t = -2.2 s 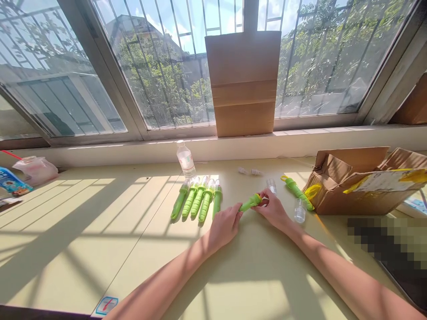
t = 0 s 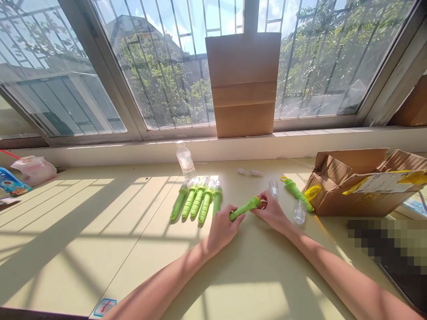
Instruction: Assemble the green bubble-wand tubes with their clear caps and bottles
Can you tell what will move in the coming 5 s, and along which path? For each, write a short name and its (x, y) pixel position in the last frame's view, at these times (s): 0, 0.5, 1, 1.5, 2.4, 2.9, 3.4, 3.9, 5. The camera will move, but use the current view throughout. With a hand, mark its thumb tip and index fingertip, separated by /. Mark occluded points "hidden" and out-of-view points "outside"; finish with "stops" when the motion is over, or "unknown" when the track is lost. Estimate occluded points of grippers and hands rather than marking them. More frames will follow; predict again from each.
green bubble-wand tube with clear cap: (218, 200) (218, 200) (218, 200) (218, 200) (218, 200) (220, 199) (228, 202) (234, 204) (225, 196)

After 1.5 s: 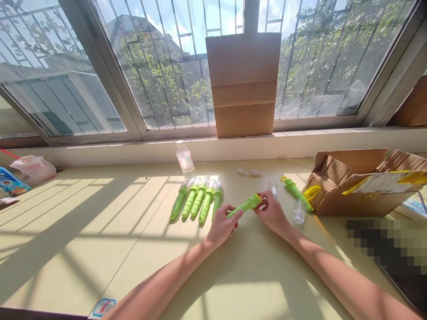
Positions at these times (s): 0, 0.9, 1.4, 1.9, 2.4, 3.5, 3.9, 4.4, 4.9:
green bubble-wand tube with clear cap: (218, 199) (218, 199) (220, 199) (228, 202) (233, 204) (225, 196) (222, 193) stops

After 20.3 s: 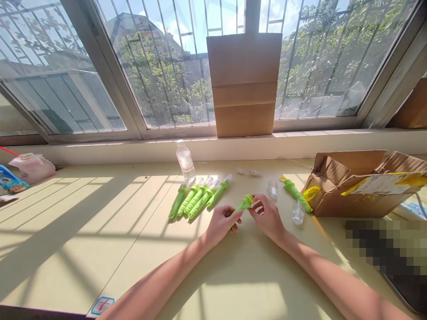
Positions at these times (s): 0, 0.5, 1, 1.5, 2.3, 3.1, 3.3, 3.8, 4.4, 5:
green bubble-wand tube with yellow tip: (241, 208) (240, 211) (241, 208) (242, 209) (240, 213) (241, 214) (241, 214) (242, 213) (242, 211) (241, 219)
left hand: (245, 210)/(240, 221) (243, 209)/(241, 221) (247, 214)/(241, 216) (246, 212)/(242, 217) (245, 209)/(244, 220) (248, 211)/(244, 219) (247, 212)/(244, 220) (246, 210)/(246, 220) (248, 212)/(242, 219) (246, 211)/(249, 223)

